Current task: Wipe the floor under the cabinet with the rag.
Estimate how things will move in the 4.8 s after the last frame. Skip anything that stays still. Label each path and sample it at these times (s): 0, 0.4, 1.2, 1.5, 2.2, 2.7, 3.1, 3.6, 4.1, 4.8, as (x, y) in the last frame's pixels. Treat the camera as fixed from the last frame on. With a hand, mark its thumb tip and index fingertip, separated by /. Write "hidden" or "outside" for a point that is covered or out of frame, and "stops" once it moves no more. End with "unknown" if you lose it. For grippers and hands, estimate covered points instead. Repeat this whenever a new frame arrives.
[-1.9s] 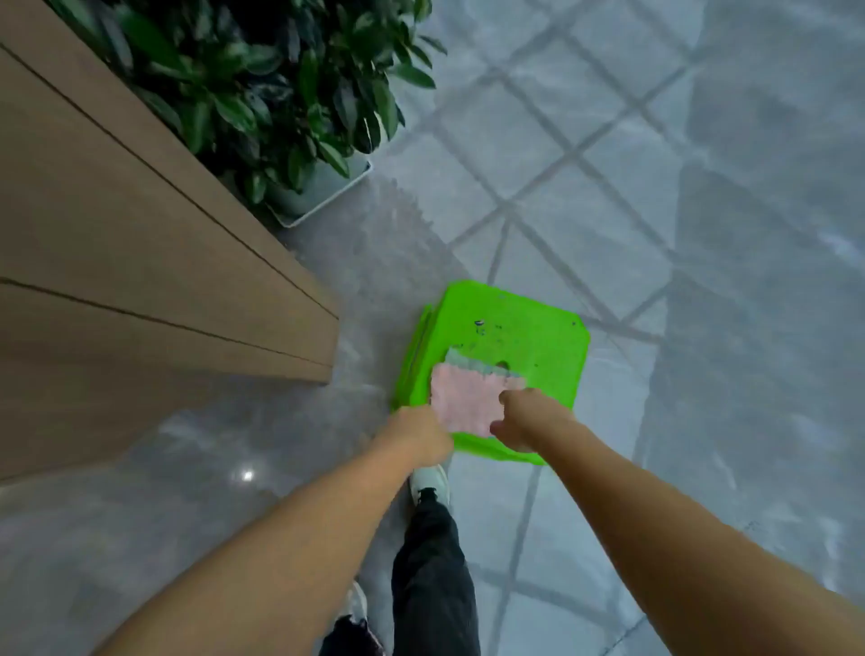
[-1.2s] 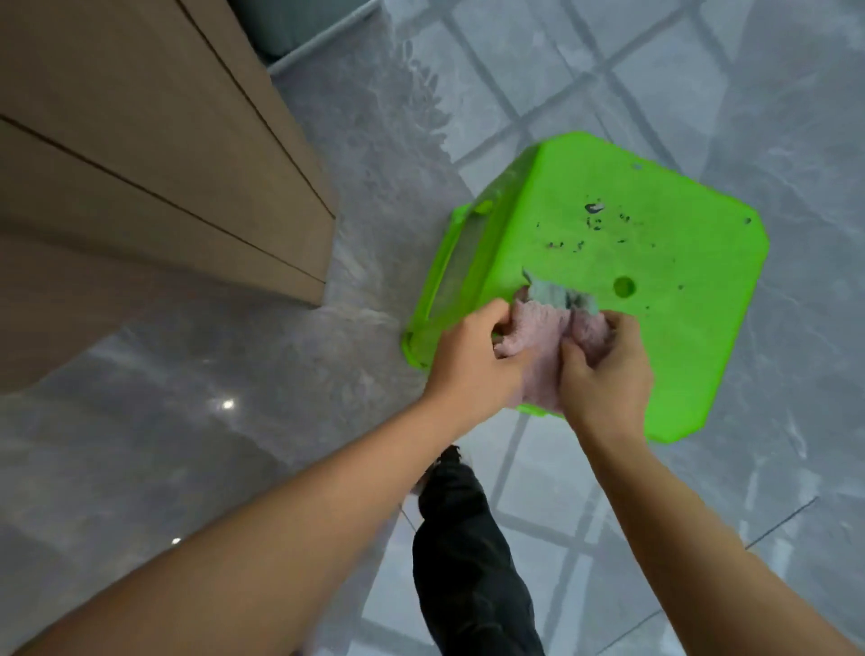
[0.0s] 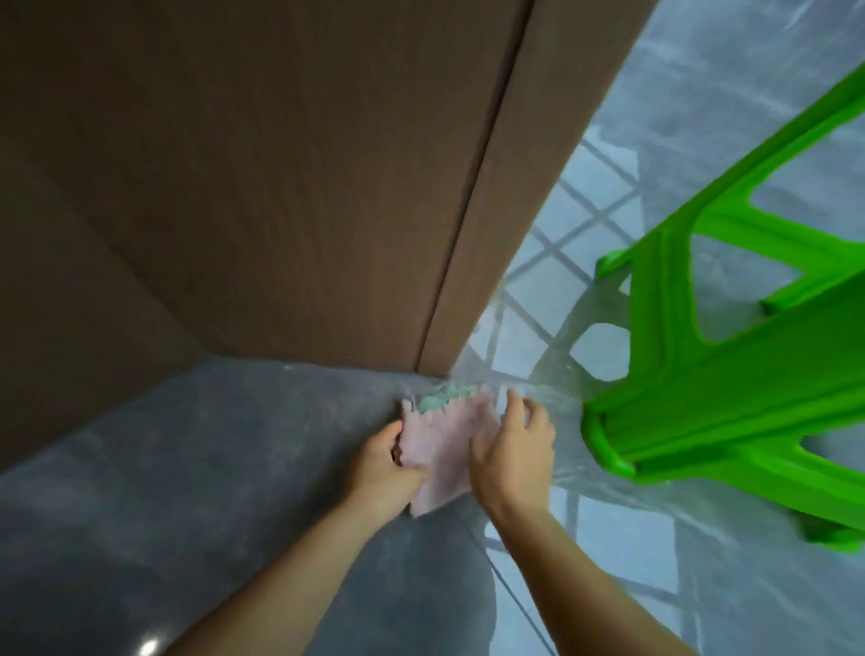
pink and green rag: (446, 444) (447, 427) (463, 413) (467, 316) (219, 422) (448, 425) (251, 469) (153, 442) (361, 407) (232, 397)
left hand: (435, 468)/(422, 421) (426, 426)/(361, 401) (425, 450)/(359, 408) (428, 441)/(358, 410) (263, 519)/(191, 461) (280, 522)/(179, 475) (146, 621)/(18, 579) (144, 615)/(41, 572) (141, 608)/(29, 567) outside
right hand: (484, 432)/(511, 389) (444, 419)/(498, 389) (446, 435)/(472, 384) (473, 325)/(478, 282) (212, 445)/(243, 387) (424, 439)/(474, 417) (260, 484)/(251, 439) (90, 499)/(149, 420) (347, 444)/(380, 395) (220, 436)/(243, 378)

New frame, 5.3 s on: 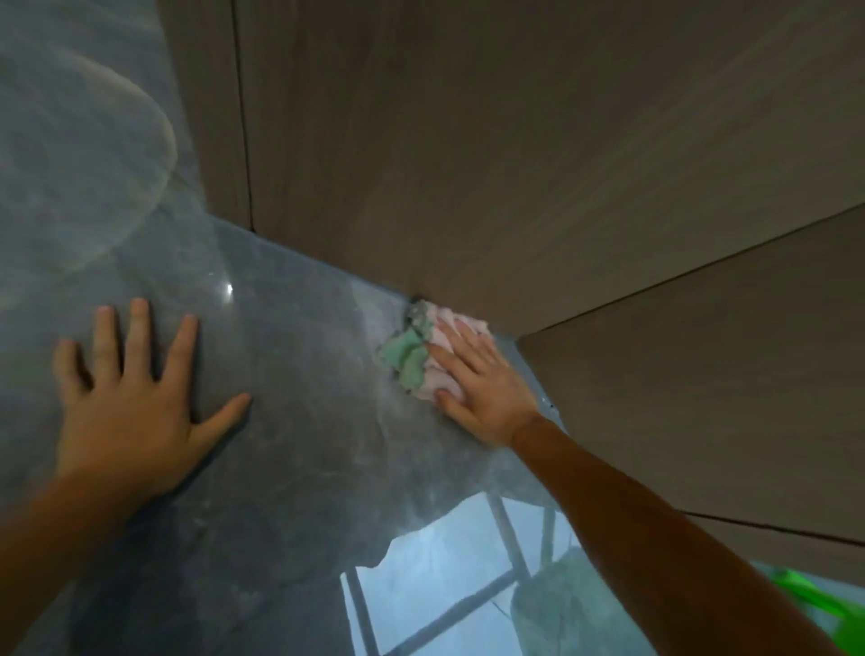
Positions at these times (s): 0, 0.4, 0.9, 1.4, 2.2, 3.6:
pink and green rag: (432, 349) (368, 322) (243, 286) (178, 254) (148, 242) (165, 101)
left hand: (238, 397)/(184, 316) (241, 393)/(181, 318) (240, 392)/(183, 322) (244, 393)/(185, 329) (17, 184)/outside (47, 133)/(28, 91)
right hand: (437, 386)/(434, 342) (346, 360)/(357, 314) (261, 321)/(247, 275) (184, 299)/(154, 247) (112, 288)/(129, 218) (122, 117)/(173, 94)

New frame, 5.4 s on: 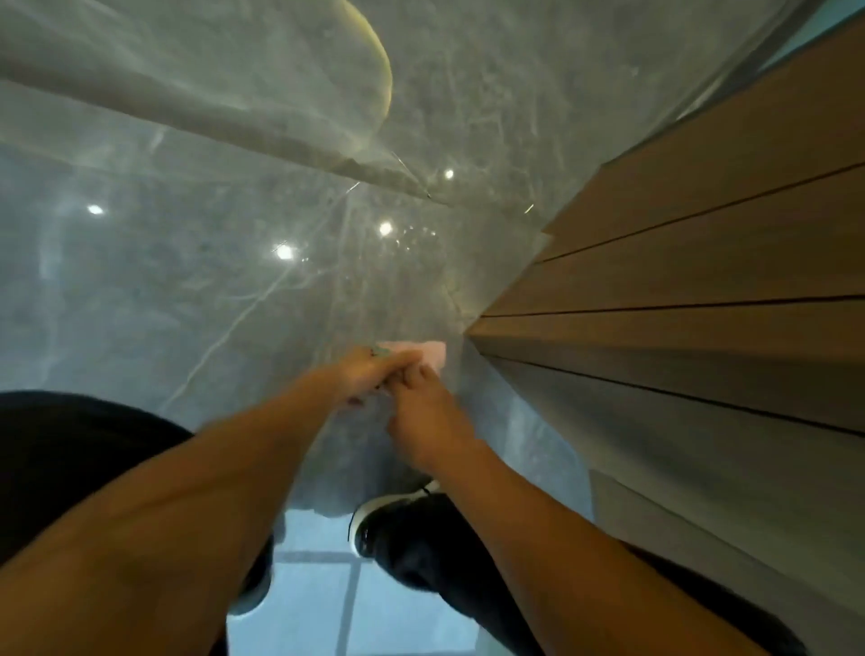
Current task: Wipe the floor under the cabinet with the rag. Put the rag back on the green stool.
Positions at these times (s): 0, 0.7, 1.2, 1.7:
pink and green rag: (412, 357) outside hidden outside
left hand: (420, 348)/(407, 371) outside unknown
right hand: (397, 402)/(390, 365) outside unknown

